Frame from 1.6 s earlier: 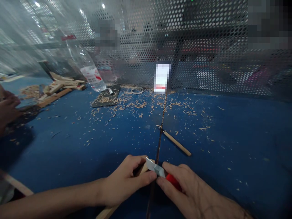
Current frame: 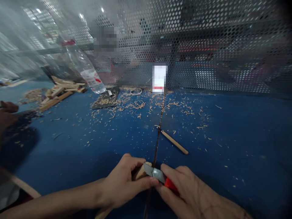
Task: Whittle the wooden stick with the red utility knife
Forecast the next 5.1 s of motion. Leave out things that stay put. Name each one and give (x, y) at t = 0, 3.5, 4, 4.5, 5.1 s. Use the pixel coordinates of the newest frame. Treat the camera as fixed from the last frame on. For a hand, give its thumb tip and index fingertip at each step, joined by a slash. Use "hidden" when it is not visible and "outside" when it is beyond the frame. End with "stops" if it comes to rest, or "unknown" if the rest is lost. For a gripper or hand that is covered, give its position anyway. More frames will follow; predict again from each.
flat wooden stick: (125, 190) (129, 188) (128, 186) (131, 190) (133, 193)
red utility knife: (169, 183) (163, 193) (166, 193) (166, 198) (165, 192)
left hand: (158, 182)/(141, 183) (158, 198)/(142, 189) (155, 197)/(139, 191) (155, 200)/(137, 200) (154, 187)/(143, 199)
right hand: (162, 183)/(151, 187) (161, 190)/(151, 188) (159, 190)/(154, 186) (158, 192)/(153, 190) (156, 190)/(152, 201)

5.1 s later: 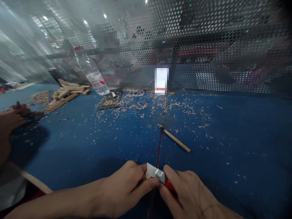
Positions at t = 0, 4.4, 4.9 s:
flat wooden stick: (139, 186) (138, 177) (139, 178)
right hand: (161, 183)/(157, 193) (161, 181)/(160, 186) (159, 187)/(160, 196)

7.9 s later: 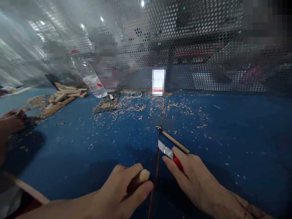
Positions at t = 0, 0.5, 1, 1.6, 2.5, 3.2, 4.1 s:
flat wooden stick: hidden (142, 181) (153, 181) (141, 199) (135, 141) (137, 140) (136, 142)
red utility knife: hidden (174, 154) (175, 150) (172, 156) (196, 133) stops
wooden-handled carving tool: (174, 141) (174, 141) (174, 141) (174, 141) (177, 138) (176, 135) (167, 160)

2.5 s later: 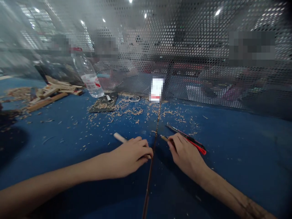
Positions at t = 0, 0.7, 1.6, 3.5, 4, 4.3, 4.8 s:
wooden-handled carving tool: (172, 144) (172, 141) (166, 162) (135, 142) stops
left hand: (144, 156)/(150, 161) (150, 132)/(148, 124) (150, 141)/(151, 130) (144, 156)/(154, 146) unknown
right hand: (170, 142)/(168, 144) (169, 141)/(171, 141) (165, 161)/(164, 169) (129, 151)/(141, 147) (131, 153)/(140, 152) (129, 152)/(139, 152) (131, 151)/(140, 152)

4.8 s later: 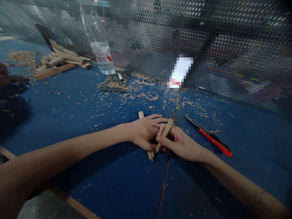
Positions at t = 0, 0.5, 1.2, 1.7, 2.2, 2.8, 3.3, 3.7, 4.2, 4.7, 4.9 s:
flat wooden stick: (146, 136) (146, 135) (146, 135) (144, 136) (131, 144) (114, 162) (116, 165) (120, 156) (130, 149) (131, 149) (134, 152)
wooden-handled carving tool: (165, 135) (164, 136) (166, 138) (174, 131) (176, 134) (174, 137) (188, 146) (196, 160) (196, 157) (200, 165) (198, 170)
left hand: (161, 149)/(168, 137) (160, 151)/(171, 138) (156, 150)/(172, 137) (163, 147)/(166, 137) (141, 156)/(150, 136) (119, 164)/(127, 158) (140, 164)/(145, 162) (142, 151)/(148, 148) (148, 159)/(154, 160) (150, 161)/(153, 155) (153, 161)/(157, 160)
right hand: (151, 139)/(160, 141) (151, 140)/(160, 144) (152, 143)/(162, 149) (164, 125)/(170, 132) (162, 133)/(170, 136) (163, 135)/(155, 137) (163, 146)/(170, 145) (173, 159)/(174, 161) (174, 155)/(175, 157) (176, 164)/(174, 164) (177, 166)/(175, 166)

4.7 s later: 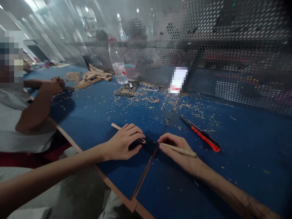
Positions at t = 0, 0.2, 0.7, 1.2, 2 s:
flat wooden stick: (129, 134) (131, 136) (137, 138) stops
left hand: (141, 145)/(145, 141) (143, 145)/(147, 146) (149, 149)/(153, 150) stops
right hand: (158, 146)/(158, 147) (158, 147)/(158, 149) (160, 149)/(165, 151) (158, 152)/(162, 150) (158, 152)/(164, 154)

